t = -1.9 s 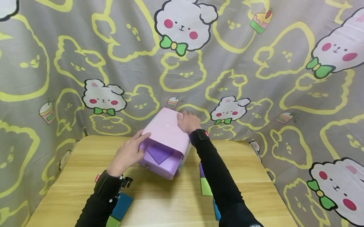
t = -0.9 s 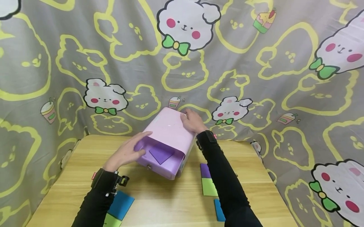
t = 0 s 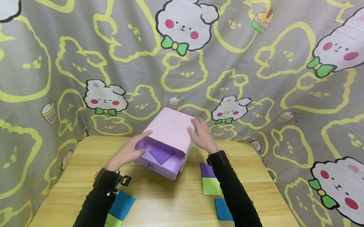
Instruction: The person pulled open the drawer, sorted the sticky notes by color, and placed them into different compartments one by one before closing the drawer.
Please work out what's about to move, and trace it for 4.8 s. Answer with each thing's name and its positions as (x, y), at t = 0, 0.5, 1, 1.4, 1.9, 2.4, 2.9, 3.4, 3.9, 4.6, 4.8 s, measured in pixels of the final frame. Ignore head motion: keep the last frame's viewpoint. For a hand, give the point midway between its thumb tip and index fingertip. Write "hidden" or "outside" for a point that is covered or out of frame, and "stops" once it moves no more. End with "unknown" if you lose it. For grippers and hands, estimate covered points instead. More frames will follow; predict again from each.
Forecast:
purple square sticky note pad: (207, 170) (207, 170) (207, 170) (207, 170) (208, 170) (208, 171) (208, 170) (207, 170) (207, 169) (211, 164) (213, 162)
right hand: (190, 124) (200, 133) (204, 147) (206, 156) (206, 164) (208, 167) (211, 168) (211, 167) (213, 164) (219, 161) (221, 159)

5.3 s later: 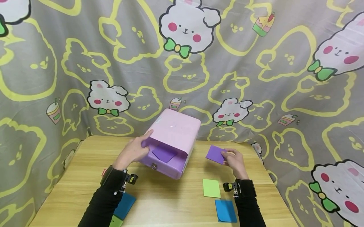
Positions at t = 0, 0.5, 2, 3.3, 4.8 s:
purple square sticky note pad: (216, 154) (221, 146) (189, 135) (169, 143) (160, 153)
right hand: (225, 152) (231, 145) (197, 133) (176, 140) (166, 152)

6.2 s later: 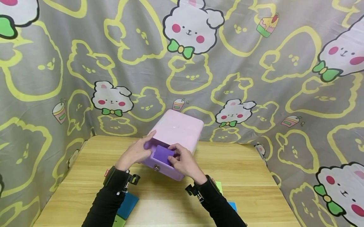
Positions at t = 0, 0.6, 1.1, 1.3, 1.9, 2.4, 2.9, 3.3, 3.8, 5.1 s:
right hand: (168, 156) (167, 155) (167, 155) (167, 155) (167, 155) (168, 156) (170, 155) (175, 149) (178, 157) (179, 155)

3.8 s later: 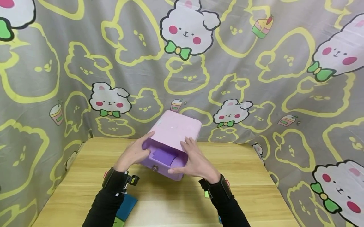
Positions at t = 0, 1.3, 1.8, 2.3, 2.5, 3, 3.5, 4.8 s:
purple plastic drawer: (164, 163) (165, 162) (166, 160) (166, 159) (166, 159) (167, 157) (166, 156) (166, 153)
left hand: (150, 142) (150, 140) (150, 137) (150, 134) stops
right hand: (176, 157) (177, 155) (181, 152) (183, 153) (183, 152) (183, 151) (184, 151) (187, 147)

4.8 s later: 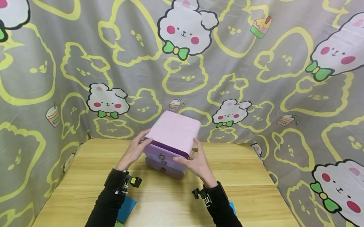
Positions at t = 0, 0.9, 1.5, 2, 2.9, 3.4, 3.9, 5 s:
left hand: (149, 134) (152, 139) (153, 140) (152, 141) (154, 138) (154, 138) (153, 138) (153, 158)
right hand: (186, 148) (187, 146) (188, 146) (186, 144) (186, 144) (187, 140) (188, 121) (189, 116)

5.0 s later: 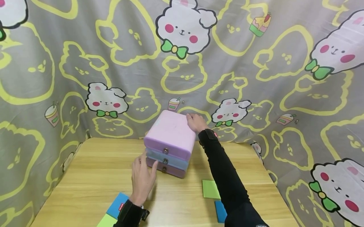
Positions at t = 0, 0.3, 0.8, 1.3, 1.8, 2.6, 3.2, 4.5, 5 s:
light blue plastic drawer: (167, 160) (167, 160) (167, 160) (166, 160) (167, 160) (165, 163) (164, 166) (163, 169) (162, 171)
left hand: (151, 158) (165, 170) (168, 169) (167, 169) (167, 170) (165, 175) (165, 183) (162, 190) (161, 194)

